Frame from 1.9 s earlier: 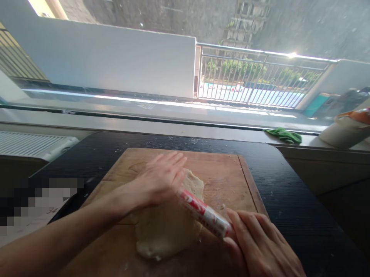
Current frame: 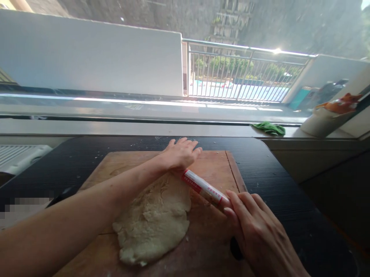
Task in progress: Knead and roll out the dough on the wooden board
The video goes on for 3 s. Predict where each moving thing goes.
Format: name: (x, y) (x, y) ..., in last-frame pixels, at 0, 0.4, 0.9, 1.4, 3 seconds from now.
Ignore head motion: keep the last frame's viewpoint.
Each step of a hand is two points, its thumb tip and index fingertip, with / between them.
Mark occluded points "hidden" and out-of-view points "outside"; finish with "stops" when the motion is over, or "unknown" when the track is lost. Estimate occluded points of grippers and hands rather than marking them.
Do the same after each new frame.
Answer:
wooden rolling pin with red and white label: (202, 188) (187, 190) (186, 190) (188, 186) (190, 206)
left hand: (201, 150)/(199, 145) (169, 165)/(172, 157) (169, 166)/(174, 155) (174, 160)/(177, 152) (194, 160)/(193, 149)
right hand: (231, 214)/(224, 198) (222, 205)/(218, 199) (220, 208)/(216, 193) (221, 204)/(215, 188) (216, 255)/(210, 225)

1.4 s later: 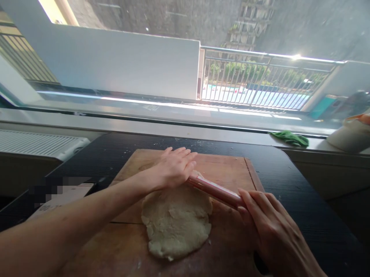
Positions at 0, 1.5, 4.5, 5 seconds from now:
wooden rolling pin with red and white label: (209, 187) (211, 207) (150, 206) (149, 210)
left hand: (196, 160)/(197, 153) (215, 163)/(212, 152) unknown
right hand: (244, 210)/(237, 192) (241, 260)/(235, 230) (125, 167)/(134, 152) (131, 166)/(141, 157)

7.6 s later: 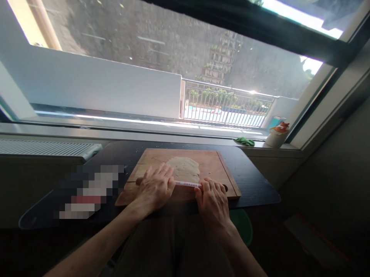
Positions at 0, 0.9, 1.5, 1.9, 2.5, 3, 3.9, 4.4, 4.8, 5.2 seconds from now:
wooden rolling pin with red and white label: (183, 184) (186, 172) (186, 171) (203, 160) (202, 160) (206, 162) (198, 168) (193, 168) (190, 170) (192, 166)
flattened piece of dough: (182, 175) (182, 175) (182, 175) (182, 175) (183, 168) (185, 159) (169, 176) (173, 180) stops
left hand: (173, 177)/(174, 169) (185, 156)/(181, 154) (183, 151)/(182, 150) unknown
right hand: (199, 186)/(200, 185) (202, 168)/(202, 172) (200, 181)/(199, 178) (208, 167)/(210, 168) (207, 167)/(209, 167) (207, 167)/(209, 168) (215, 179)/(214, 176) (207, 177)/(208, 176) (204, 175)/(207, 176) (205, 166)/(208, 167)

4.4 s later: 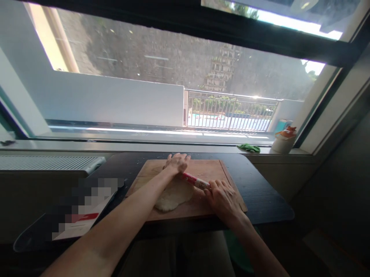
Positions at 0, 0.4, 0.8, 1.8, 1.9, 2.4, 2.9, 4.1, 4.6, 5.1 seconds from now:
wooden rolling pin with red and white label: (194, 181) (190, 183) (193, 178) (191, 183) (193, 180) (193, 184) (197, 177) (215, 184) (209, 183) (209, 178)
left hand: (190, 159)/(189, 161) (182, 171)/(183, 168) (185, 165)/(186, 162) (182, 173)/(181, 170) (185, 170)/(184, 166) (183, 168)/(183, 167) (192, 159)/(192, 157) (169, 174)/(166, 177) (167, 176)/(163, 179) (166, 176)/(165, 179)
right hand: (208, 191)/(209, 190) (205, 189)/(208, 190) (206, 179)/(209, 179) (205, 196)/(206, 184) (206, 192)/(208, 182) (203, 200)/(206, 186) (207, 185)/(211, 183) (187, 167)/(190, 174) (181, 164)/(185, 168) (183, 158)/(187, 163)

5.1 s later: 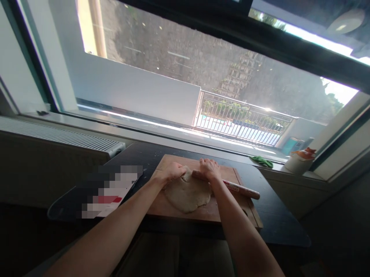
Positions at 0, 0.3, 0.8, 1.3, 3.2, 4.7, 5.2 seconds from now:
wooden rolling pin with red and white label: (225, 185) (225, 191) (234, 189) (235, 188) (219, 181) stops
left hand: (184, 174)/(182, 177) (185, 175)/(184, 177) (194, 175)/(190, 176) (198, 173)/(192, 175) (182, 174)/(176, 177) stops
right hand: (202, 159)/(203, 164) (200, 168)/(201, 171) (209, 167)/(210, 177) (213, 165)/(213, 176) (198, 160)/(200, 161) (196, 163)/(197, 165) (196, 162)/(197, 165)

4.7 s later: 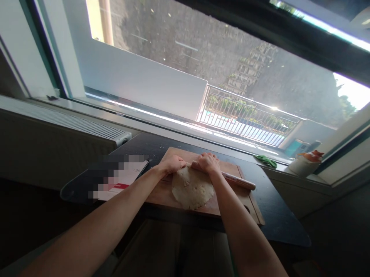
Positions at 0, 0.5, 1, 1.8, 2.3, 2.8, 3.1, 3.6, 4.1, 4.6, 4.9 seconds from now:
wooden rolling pin with red and white label: (223, 175) (223, 176) (223, 181) (222, 177) (222, 180) (221, 176) (222, 180) (227, 175) (231, 180) (235, 189) (228, 185)
right hand: (201, 157)/(201, 159) (201, 157)/(201, 159) (199, 162)/(200, 166) (199, 159)/(199, 162) (198, 162)/(199, 165) (200, 158)/(201, 160) (199, 163)/(199, 166) (212, 156)/(211, 161) (215, 158)/(213, 163) (215, 158)/(215, 165) (204, 163)/(204, 169)

